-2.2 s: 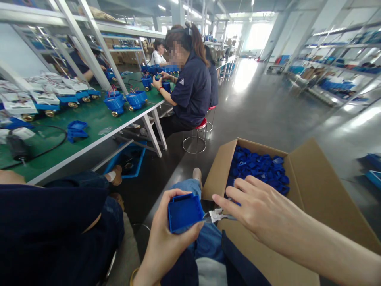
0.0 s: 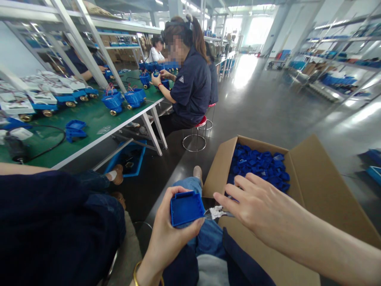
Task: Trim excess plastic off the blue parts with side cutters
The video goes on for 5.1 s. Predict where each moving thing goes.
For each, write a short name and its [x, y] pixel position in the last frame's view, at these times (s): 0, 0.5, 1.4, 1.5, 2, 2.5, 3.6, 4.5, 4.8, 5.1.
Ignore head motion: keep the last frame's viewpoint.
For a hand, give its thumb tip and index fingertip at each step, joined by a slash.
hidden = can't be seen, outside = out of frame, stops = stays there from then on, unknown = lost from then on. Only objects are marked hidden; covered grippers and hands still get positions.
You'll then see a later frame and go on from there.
blue plastic cover: [187, 209] [187, 212] [187, 211] [187, 209] [183, 206] [203, 223] [196, 215] stops
side cutters: [223, 211] [223, 213] [222, 215] [222, 213] [211, 197] [212, 196] [215, 208] stops
left hand: [200, 214]/[189, 196] [198, 217]/[188, 196] [201, 217]/[188, 197] [200, 216]/[187, 196] [198, 205]/[178, 192] [201, 213]/[201, 195] [191, 206]/[199, 196] [189, 208]/[195, 197] stops
right hand: [229, 204]/[222, 199] [227, 204]/[222, 202] [232, 207]/[223, 202] [232, 205]/[221, 201] [201, 198]/[194, 197] [203, 208]/[200, 199] [225, 213]/[208, 198] [225, 215]/[209, 200] [222, 214]/[208, 203] [222, 216]/[208, 204]

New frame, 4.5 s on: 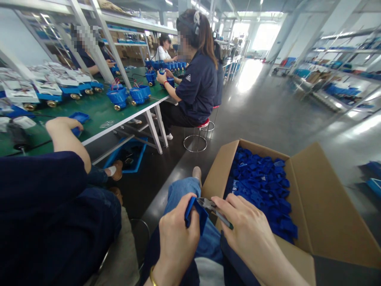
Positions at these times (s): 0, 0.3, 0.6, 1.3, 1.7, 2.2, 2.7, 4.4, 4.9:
blue plastic cover: [196, 215] [195, 215] [195, 214] [196, 215] [196, 215] [197, 217] [196, 224] [183, 225] [178, 222]
side cutters: [214, 210] [213, 209] [213, 209] [214, 210] [215, 210] [217, 211] [218, 215] [222, 193] [226, 191]
left hand: [191, 207]/[197, 197] [190, 206]/[195, 196] [190, 206]/[196, 197] [192, 206]/[198, 196] [191, 207]/[199, 198] [194, 209]/[201, 199] [199, 208]/[208, 205] [195, 202]/[196, 211] unknown
right hand: [226, 217]/[211, 201] [224, 216]/[210, 204] [224, 218]/[210, 205] [223, 215]/[210, 201] [222, 217]/[208, 204] [222, 219]/[213, 220] [214, 226]/[206, 224] [215, 198]/[214, 204] unknown

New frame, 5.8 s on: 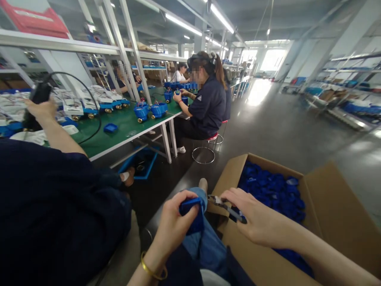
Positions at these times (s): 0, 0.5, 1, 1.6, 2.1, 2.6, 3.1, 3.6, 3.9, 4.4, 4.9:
blue plastic cover: [192, 214] [195, 212] [198, 211] [201, 228] [200, 223] [202, 223] [203, 221] [204, 221] [205, 221] [205, 226] [197, 225]
side cutters: [227, 208] [222, 210] [224, 211] [220, 198] [227, 213] [227, 215] [228, 216] [229, 217] [230, 217] [222, 213] [238, 189]
left hand: [198, 204]/[200, 204] [197, 206]/[202, 203] [200, 205]/[203, 203] [210, 214]/[207, 215] [210, 212]/[206, 211] [208, 209]/[208, 213] [206, 212]/[209, 213] [206, 213]/[210, 214] [207, 214]/[211, 215] [210, 215]/[210, 217] [210, 215]/[206, 214]
right hand: [241, 223]/[219, 208] [238, 227]/[220, 215] [243, 228]/[223, 214] [236, 203]/[225, 195] [242, 232]/[234, 222] [244, 235]/[235, 224] [244, 236]/[235, 224] [246, 236]/[236, 224] [247, 238]/[234, 226] [235, 217]/[226, 212] [241, 196]/[235, 189]

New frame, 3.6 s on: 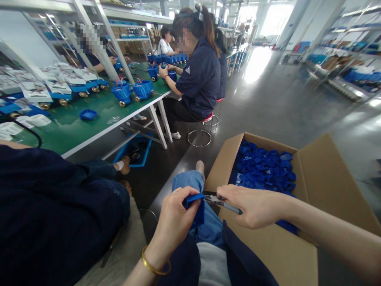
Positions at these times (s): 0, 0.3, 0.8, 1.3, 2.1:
blue plastic cover: [195, 207] [196, 208] [196, 212] [186, 215] [185, 217]
side cutters: [221, 201] [222, 201] [215, 197] [231, 172] [223, 183]
right hand: [239, 219]/[228, 209] [240, 220]/[227, 210] [228, 200]/[219, 196] [234, 178]/[228, 171] [224, 189]/[221, 188]

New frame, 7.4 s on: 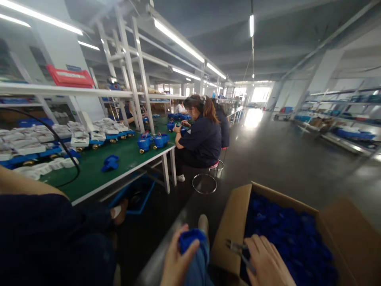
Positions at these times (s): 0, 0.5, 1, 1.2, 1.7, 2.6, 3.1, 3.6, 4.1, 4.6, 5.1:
blue plastic cover: [192, 241] [212, 273] outside outside outside outside outside outside outside stops
side cutters: [240, 251] [255, 261] [239, 285] outside outside outside outside outside outside stops
left hand: [186, 227]/[182, 219] outside/[214, 254] outside/[218, 265] outside/[218, 267] outside/[220, 271] outside/[219, 269] outside/[220, 270] outside/[220, 270] outside/[221, 269] outside/[222, 268] outside/[224, 268]
right hand: [253, 263]/[244, 245] [253, 263]/[242, 252] outside/[233, 269] outside/[224, 266] outside/[224, 276] outside/[221, 272] outside/[221, 272] outside/[222, 272] outside/[223, 271] outside/[222, 269] outside/[232, 278]

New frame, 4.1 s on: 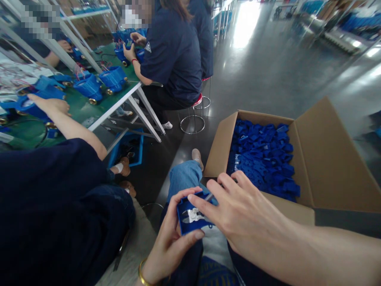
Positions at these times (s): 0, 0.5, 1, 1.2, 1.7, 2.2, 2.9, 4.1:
blue plastic cover: [195, 213] [195, 213] [194, 213] [195, 214] [195, 216] [190, 201] [193, 185] [182, 197]
side cutters: [201, 214] [201, 214] [200, 213] [201, 215] [200, 217] [200, 204] [213, 168] [215, 202]
left hand: [202, 231]/[193, 194] [202, 231]/[193, 193] [200, 229]/[194, 193] [201, 231]/[195, 194] [202, 231]/[196, 196] [199, 209]/[190, 183] [204, 214]/[184, 180] [185, 223]/[186, 174]
right hand: [207, 207]/[194, 195] [207, 206]/[193, 194] [211, 206]/[204, 197] [210, 208]/[206, 201] [211, 210]/[210, 210] [218, 191]/[208, 189] [201, 181]/[196, 179] [228, 206]/[213, 192]

